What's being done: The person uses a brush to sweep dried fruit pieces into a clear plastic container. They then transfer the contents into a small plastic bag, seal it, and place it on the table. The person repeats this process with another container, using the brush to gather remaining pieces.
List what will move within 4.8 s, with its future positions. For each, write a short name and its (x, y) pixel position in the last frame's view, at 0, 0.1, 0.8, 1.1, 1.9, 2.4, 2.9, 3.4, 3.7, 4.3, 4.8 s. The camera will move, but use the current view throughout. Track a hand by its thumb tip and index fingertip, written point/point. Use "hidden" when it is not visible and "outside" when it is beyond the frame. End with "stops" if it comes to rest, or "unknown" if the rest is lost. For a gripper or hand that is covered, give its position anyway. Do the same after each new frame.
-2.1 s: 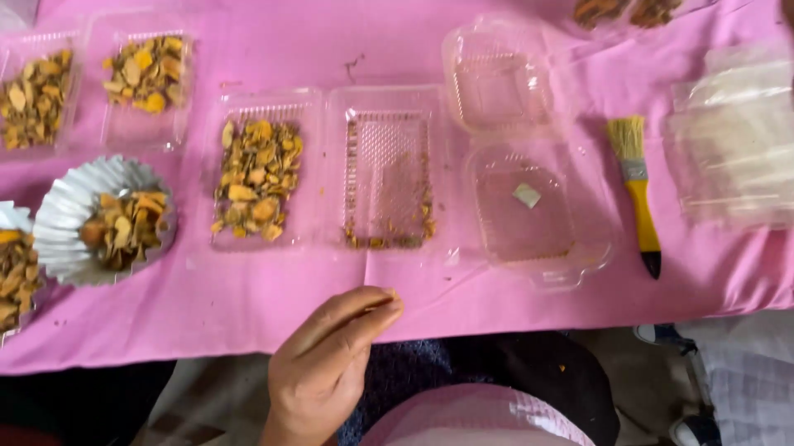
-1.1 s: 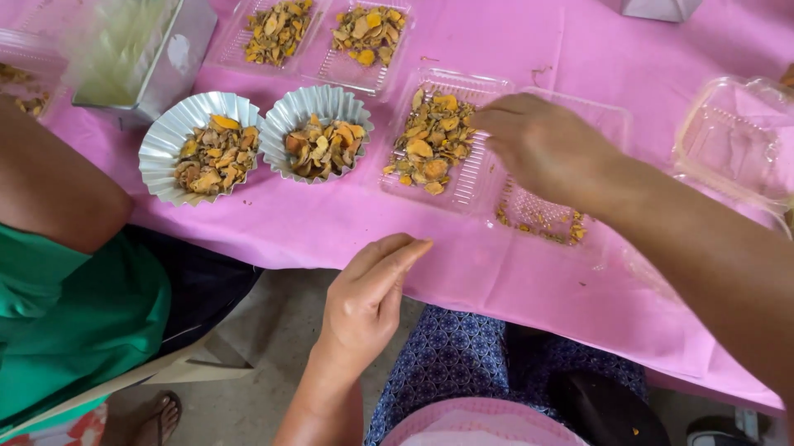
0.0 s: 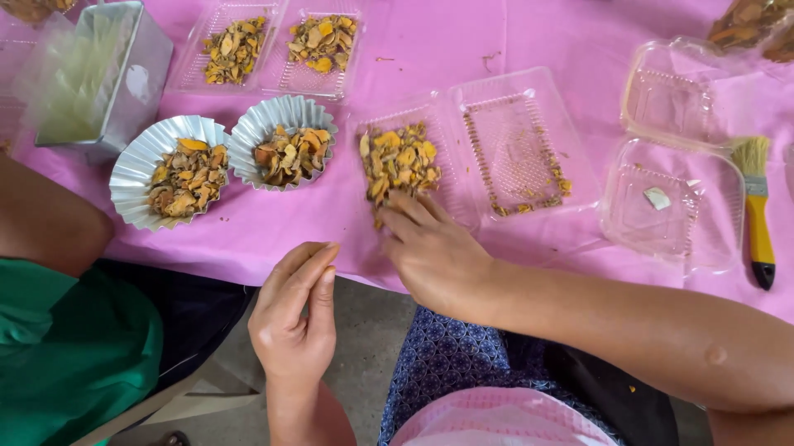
large clear clamshell container with dried slices: (462, 159) (456, 171) (435, 209) (438, 174) (473, 133) (491, 157) (482, 148) stops
small clear clamshell container with white sachet: (680, 149) (680, 149) (680, 149) (680, 149) (680, 149) (680, 149) (680, 149) (660, 135) (651, 119) stops
left hand: (326, 269)/(332, 249) (326, 271)/(333, 251) (368, 274)/(353, 243) (409, 282)/(396, 246) (534, 335)/(545, 303) (550, 324)/(556, 287) (501, 201)/(526, 182) (499, 180)/(518, 191) (503, 163)/(519, 174) (514, 131)/(538, 147) (546, 105)/(551, 111)
right hand: (403, 256)/(387, 237) (416, 284)/(399, 267) (552, 267)/(549, 277) (522, 206)/(517, 180) (456, 206)/(424, 182) (493, 262)/(470, 205) (494, 243)/(473, 227) (672, 258)/(655, 230) (662, 240)/(644, 206) (757, 205)/(733, 185) (766, 227)/(729, 205)

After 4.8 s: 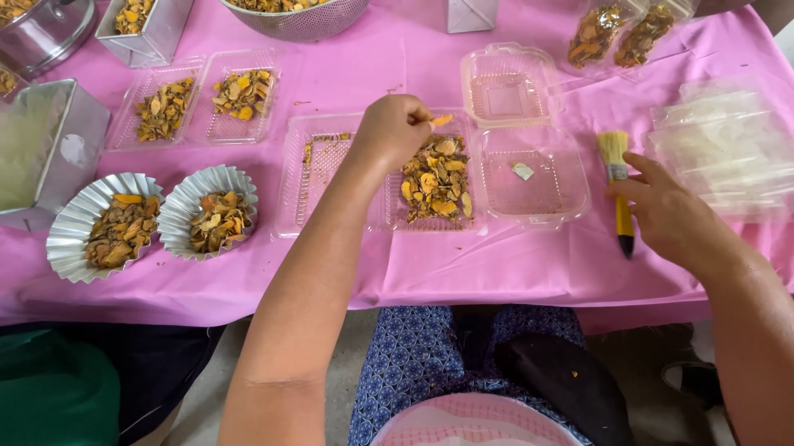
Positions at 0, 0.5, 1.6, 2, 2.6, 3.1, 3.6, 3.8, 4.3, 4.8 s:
yellow-handled paintbrush: (619, 191) (596, 185) (499, 56) (565, 27) (564, 11) (545, 43) (580, 11) (581, 12) outside (585, 12)
narrow dried orange slice: (440, 120) (435, 118) (453, 64) (504, 3) outside (441, 12) (465, 16) (472, 17) (516, 77) (533, 127)
left hand: (429, 126)/(435, 130) (424, 128)/(430, 130) (453, 89)/(451, 85) (505, 39)/(502, 23) (462, 31)/(463, 27) (445, 40)/(448, 38) (453, 45)/(456, 33) (461, 47)/(466, 37) (511, 106)/(513, 107) (411, 142)/(428, 154)
right hand: (639, 206)/(608, 191) (645, 205)/(597, 182) (472, 80)/(470, 66) (510, 39)/(517, 29) outside/(527, 22) (502, 31)/(501, 34) outside outside/(538, 19) outside/(561, 1) outside/(548, 18)

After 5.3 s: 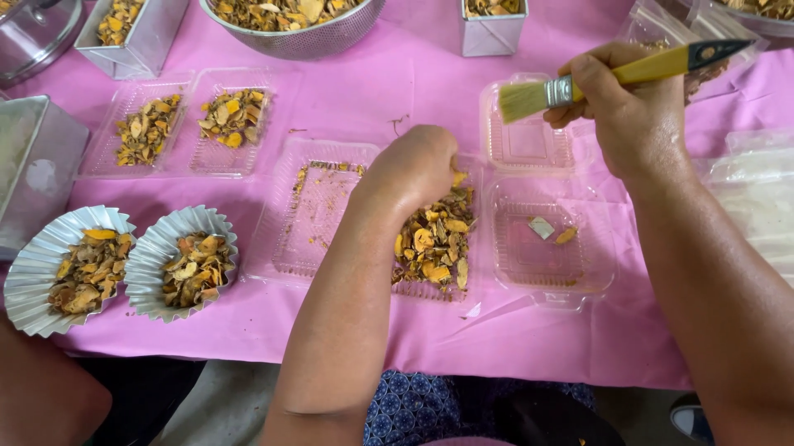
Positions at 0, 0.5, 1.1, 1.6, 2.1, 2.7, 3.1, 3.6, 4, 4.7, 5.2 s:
yellow-handled paintbrush: (617, 77) (567, 117) (544, 127) (538, 127) (565, 138) (551, 134) (630, 82) (614, 90) stops
broad dried yellow slice: hidden (456, 98) (503, 112) (504, 113) (464, 79) (464, 82) (550, 205) (582, 245) stops
left hand: (455, 178)/(446, 186) (444, 107)/(449, 96) (494, 106)/(508, 99) (501, 109)/(495, 86) (456, 83)/(449, 45) (455, 87)/(448, 42) (537, 178)/(546, 195) (431, 208)/(465, 192) (443, 208)/(465, 193) (429, 199)/(448, 209) (447, 120)/(452, 119)
right hand: (577, 59)/(564, 76) (524, 104)/(521, 93) (504, 116)/(507, 91) (527, 108)/(509, 94) (519, 126)/(510, 128) (507, 123)/(502, 111) (587, 68)/(575, 69) (575, 78)/(560, 79) (574, 81)/(560, 81) (570, 83)/(558, 82) (573, 76)/(559, 73)

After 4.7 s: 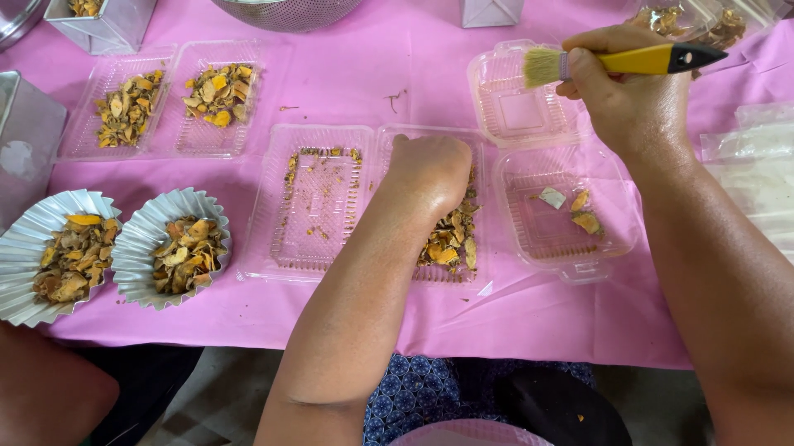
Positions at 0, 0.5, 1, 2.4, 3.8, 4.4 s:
yellow-handled paintbrush: (622, 62) (629, 57) (586, 93) (584, 113) (640, 59) (638, 57)
oval dried orange slice: hidden (444, 93) hidden (466, 69) (581, 245) (581, 245)
left hand: (428, 179)/(448, 190) (448, 94)/(453, 93) (464, 79)/(467, 73) (459, 71)/(469, 65) (417, 166)/(435, 171) (414, 150)/(428, 161)
right hand: (578, 52)/(565, 51) (584, 43)/(568, 40) (534, 88)/(524, 68) (534, 92)/(526, 92) (597, 44)/(582, 51) (589, 46)/(575, 50)

